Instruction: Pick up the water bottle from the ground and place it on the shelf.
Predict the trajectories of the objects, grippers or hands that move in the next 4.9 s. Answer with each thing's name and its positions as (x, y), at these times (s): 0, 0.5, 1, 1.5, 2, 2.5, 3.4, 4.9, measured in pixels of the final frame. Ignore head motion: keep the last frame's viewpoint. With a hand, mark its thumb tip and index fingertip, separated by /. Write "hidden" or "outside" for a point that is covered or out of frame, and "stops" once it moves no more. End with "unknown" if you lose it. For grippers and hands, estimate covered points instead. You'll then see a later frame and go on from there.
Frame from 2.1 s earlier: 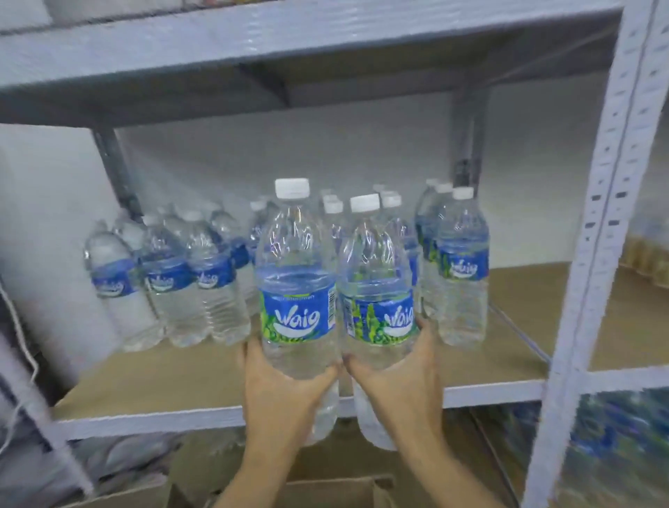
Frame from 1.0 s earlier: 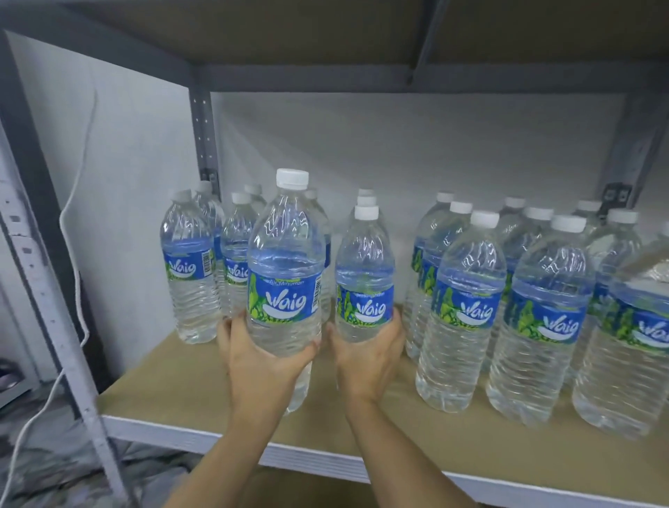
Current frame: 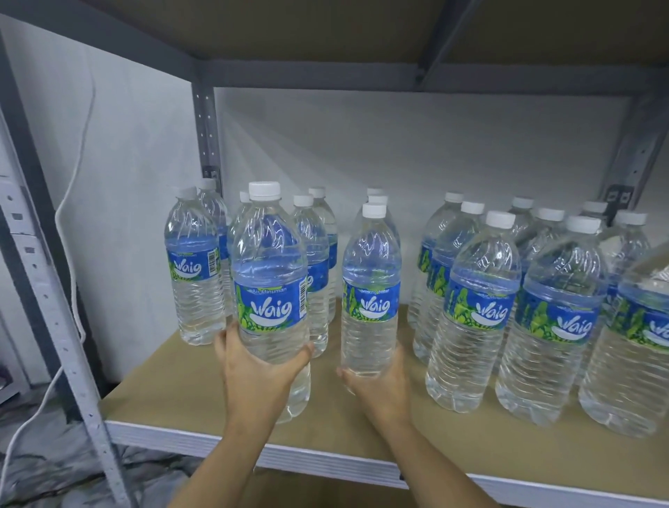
clear water bottle with blue-green label: (272, 304) (293, 294) (289, 300) (289, 297) (288, 296) (289, 296) hidden hidden
left hand: (313, 349)/(258, 310) (325, 335)/(279, 305) (324, 344)/(275, 306) (323, 344)/(269, 305) (327, 343)/(270, 305) (329, 342)/(260, 299) unknown

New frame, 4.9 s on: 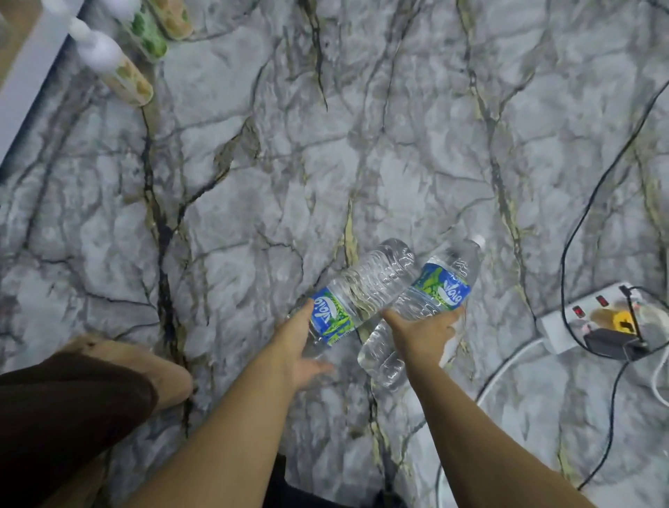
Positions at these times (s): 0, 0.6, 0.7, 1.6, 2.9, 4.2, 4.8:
clear water bottle with blue-green label: (350, 301) (288, 284) (275, 288) (261, 314) (66, 348) hidden hidden
clear water bottle with blue-green label: (423, 309) (426, 308) (422, 305) (358, 303) (287, 295) hidden hidden
left hand: (316, 301)/(331, 316) (259, 274)/(242, 238) (239, 280)/(238, 238) (283, 333)/(232, 305) (170, 346)/(118, 318) unknown
right hand: (386, 310)/(460, 308) (392, 316)/(456, 301) (389, 316)/(456, 295) (328, 326)/(385, 287) (258, 325)/(286, 312) unknown

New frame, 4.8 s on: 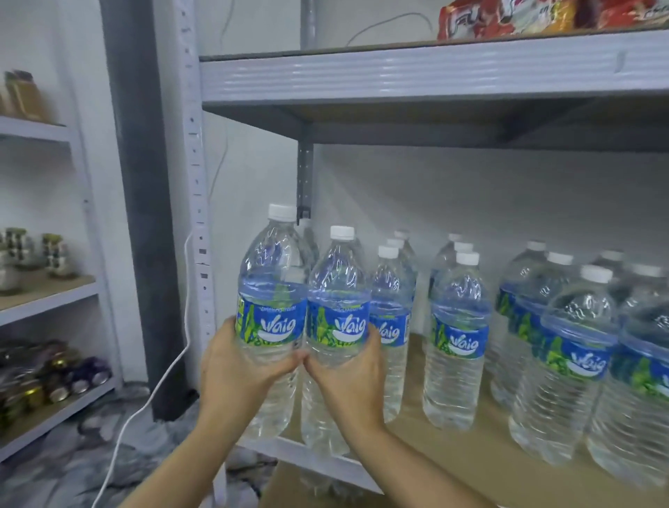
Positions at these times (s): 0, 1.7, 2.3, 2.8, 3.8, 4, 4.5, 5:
clear water bottle with blue-green label: (272, 323) (255, 323) (270, 311) (273, 314) (280, 314) stops
clear water bottle with blue-green label: (337, 337) (329, 319) stops
left hand: (312, 355)/(266, 324) (287, 355)/(250, 330) (293, 339)/(263, 309) (290, 343)/(257, 312) (290, 342)/(262, 323) (293, 352)/(260, 328) (295, 358)/(258, 334) (295, 361)/(262, 336)
right hand: (299, 351)/(359, 316) (299, 385)/(351, 360) (309, 387)/(358, 363) (307, 386)/(356, 365) (307, 388)/(351, 368) (307, 388)/(354, 368) stops

